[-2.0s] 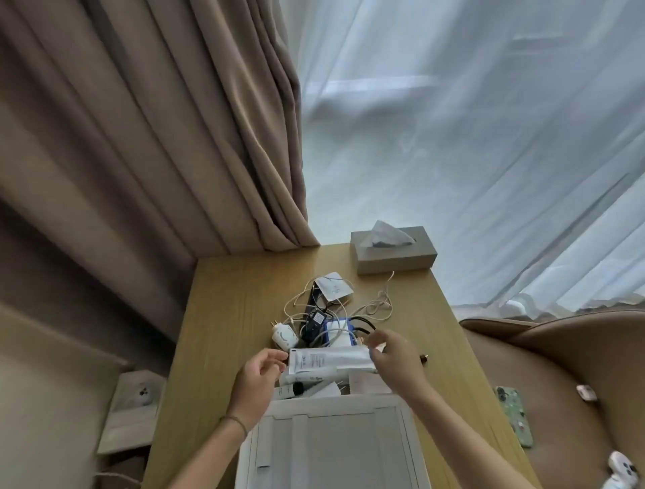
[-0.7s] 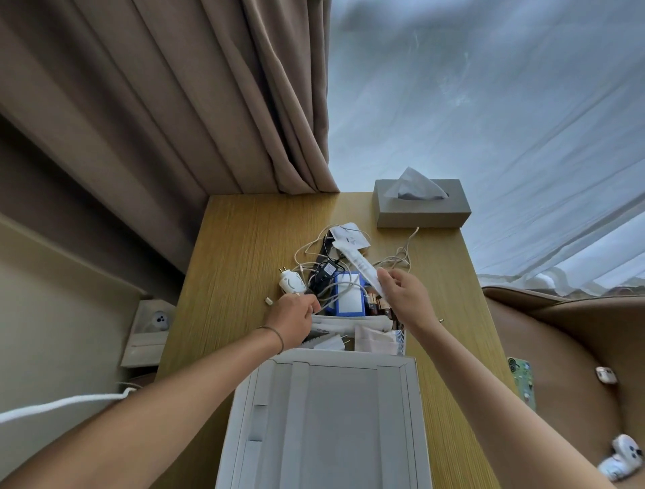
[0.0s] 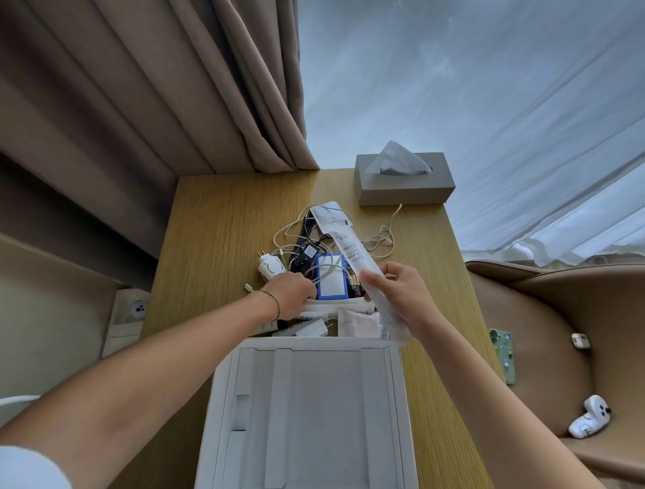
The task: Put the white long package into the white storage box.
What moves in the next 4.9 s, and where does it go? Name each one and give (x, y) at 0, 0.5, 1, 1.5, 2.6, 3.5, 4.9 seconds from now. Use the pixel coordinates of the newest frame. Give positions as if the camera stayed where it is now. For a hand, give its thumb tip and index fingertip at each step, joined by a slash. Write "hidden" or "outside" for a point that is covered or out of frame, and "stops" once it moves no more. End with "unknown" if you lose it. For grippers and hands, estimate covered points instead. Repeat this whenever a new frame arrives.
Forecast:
long white package: (365, 270) (374, 291) (325, 359) (305, 412) hidden (304, 417) (304, 417)
long white package: (338, 307) (327, 282) (270, 294) (233, 344) (300, 433) (332, 420) (329, 419)
left hand: (301, 296)/(303, 304) (300, 277)/(300, 281) (249, 297)/(257, 297) (230, 356)/(224, 352) (301, 447)/(296, 420) (331, 421)/(319, 421) (277, 349)/(281, 356)
right hand: (360, 272)/(367, 282) (363, 289)/(362, 264) (324, 340)/(319, 325) (304, 400)/(300, 387) (352, 385)/(349, 398) (363, 385)/(354, 394) (331, 301)/(324, 305)

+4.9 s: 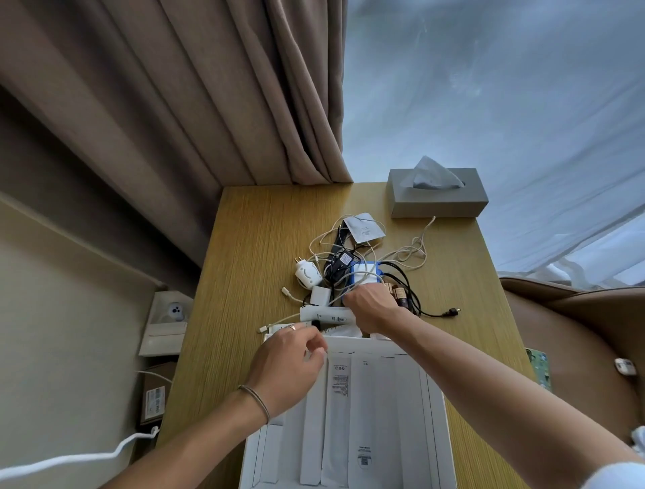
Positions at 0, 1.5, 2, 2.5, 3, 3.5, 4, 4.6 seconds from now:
long white package: (341, 316) (387, 254) (394, 293) (382, 381) (383, 410) (383, 413) (377, 409) (377, 409)
small white sachet with logo: hidden (331, 321) (325, 301) (320, 280) (306, 319) (318, 386) (343, 433) (340, 448)
left hand: (320, 344)/(324, 351) (318, 315)/(332, 305) (337, 319)/(339, 312) (317, 277)/(312, 281) (306, 314)/(299, 314) (322, 382)/(320, 362) (343, 429)/(345, 403) (341, 429)/(342, 401)
right hand: (365, 305)/(359, 310) (380, 263)/(381, 253) (390, 297)/(389, 284) (379, 376)/(373, 360) (383, 402)/(379, 399) (403, 425)/(393, 415) (393, 396)/(395, 415) (399, 326)/(400, 340)

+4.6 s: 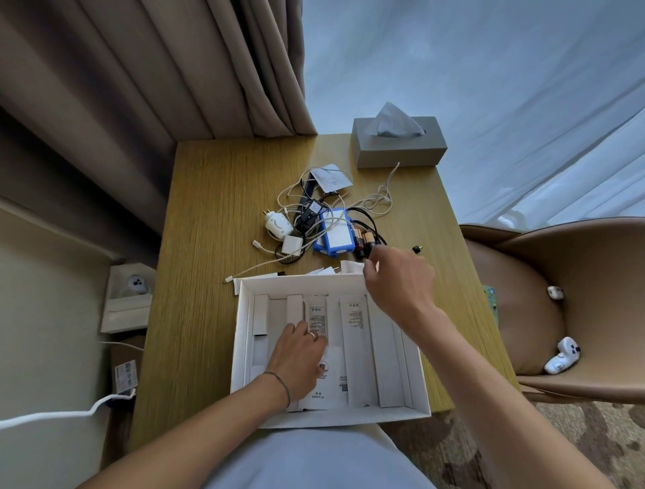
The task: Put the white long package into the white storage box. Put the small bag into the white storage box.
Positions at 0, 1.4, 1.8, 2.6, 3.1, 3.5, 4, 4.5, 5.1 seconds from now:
small translucent bag with blue pattern: (352, 267) (366, 215) (376, 186) (386, 199) (387, 202) (366, 228) (324, 324) (316, 329) (320, 323)
square white sachet: (331, 178) (331, 178) (331, 178) (338, 171) (329, 157) (319, 182) (276, 217) (289, 288) (336, 325)
left hand: (322, 361)/(320, 338) (304, 209)/(314, 212) (326, 180)/(331, 178) (333, 178)/(333, 168) (317, 160)/(319, 161) (313, 186)/(310, 180) (267, 211)/(269, 211) (278, 285)/(278, 266) (331, 330)/(327, 315)
right hand: (371, 258)/(373, 271) (364, 220)/(373, 217) (375, 187)/(373, 186) (384, 200)/(380, 200) (381, 199)/(373, 199) (361, 240)/(353, 224) (320, 321)/(322, 320) (322, 319)/(325, 319) (377, 293)/(373, 298)

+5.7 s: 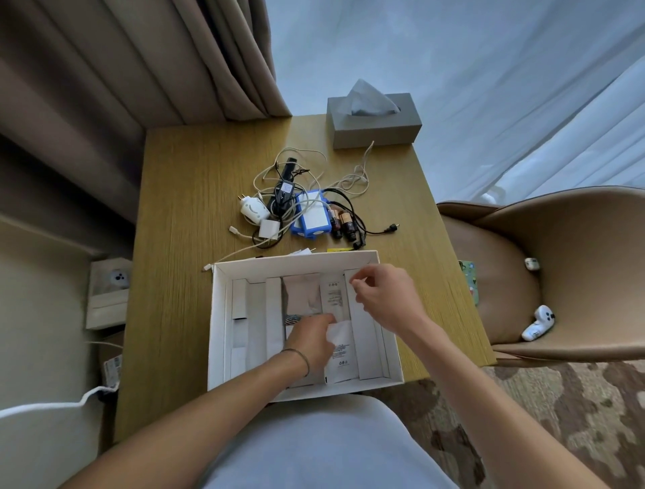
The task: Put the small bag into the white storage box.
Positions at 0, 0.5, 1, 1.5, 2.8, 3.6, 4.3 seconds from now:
white rectangular charger: (300, 255) (300, 255) (300, 255) (296, 258) (332, 211) (262, 292) (248, 291)
white tube with black cap: (277, 261) (277, 261) (277, 261) (277, 261) (285, 247) (207, 235) (185, 316)
left hand: (326, 342)/(336, 330) (332, 326)/(335, 308) (280, 243)/(289, 237) (255, 234)/(264, 230) (281, 258)/(278, 246) (218, 237)/(216, 240) (192, 308)/(195, 295)
right hand: (357, 278)/(351, 282) (348, 269)/(340, 273) (317, 234)/(306, 235) (308, 258)/(304, 252) (337, 201)/(331, 216) (269, 284)/(272, 290) (246, 287)/(262, 292)

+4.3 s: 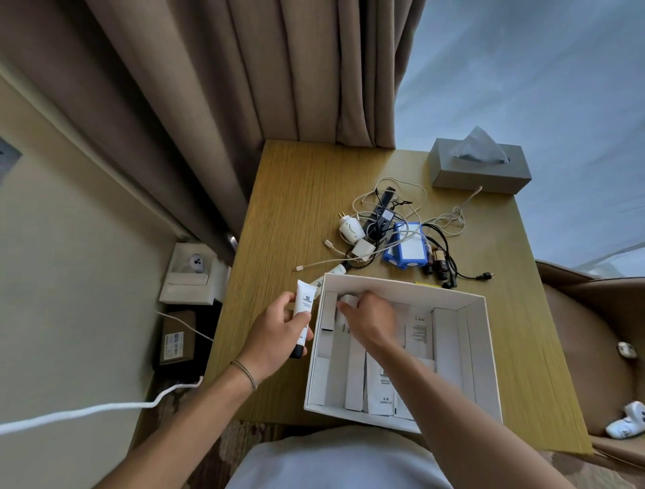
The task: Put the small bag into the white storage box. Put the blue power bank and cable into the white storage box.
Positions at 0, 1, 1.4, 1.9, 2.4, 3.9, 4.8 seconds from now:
white tube with black cap: (302, 317) (416, 336) (427, 334) (432, 337) stops
blue power bank with black cable: (411, 244) (411, 244) (411, 244) (411, 244) (405, 239) (407, 300) (382, 383)
left hand: (308, 310)/(310, 298) (423, 347)/(420, 339) (428, 339)/(426, 332) (429, 301)/(431, 300) (382, 259)/(393, 258) (412, 288)/(403, 268) (388, 373)/(383, 344)
right hand: (339, 300)/(351, 309) (448, 313)/(445, 317) (463, 314)/(459, 319) (454, 263)/(452, 256) (393, 252)/(425, 213) (429, 295)/(432, 290) (422, 367)/(411, 357)

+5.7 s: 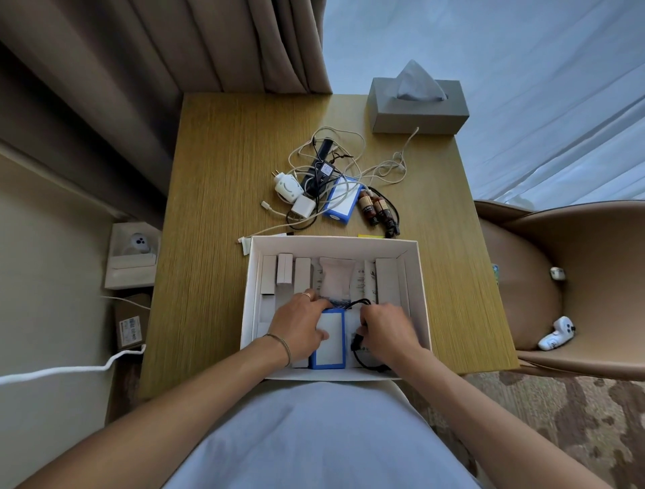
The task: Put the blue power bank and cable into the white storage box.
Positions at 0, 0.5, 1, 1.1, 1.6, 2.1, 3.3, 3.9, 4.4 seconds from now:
left hand: (330, 331)/(330, 300) (329, 332)/(332, 300) (326, 331)/(336, 299) (326, 330)/(336, 298) (333, 289)/(343, 275) (339, 212)/(337, 213) (360, 194)/(337, 211) (352, 206)/(323, 189) (344, 193)/(340, 188)
right hand: (365, 324)/(368, 325) (357, 363)/(357, 356) (366, 353)/(361, 355) (361, 353)/(354, 347) (354, 227)/(356, 237) (374, 188)/(369, 187) (402, 181)/(392, 179) (363, 176)/(364, 186) (366, 197)/(362, 210)

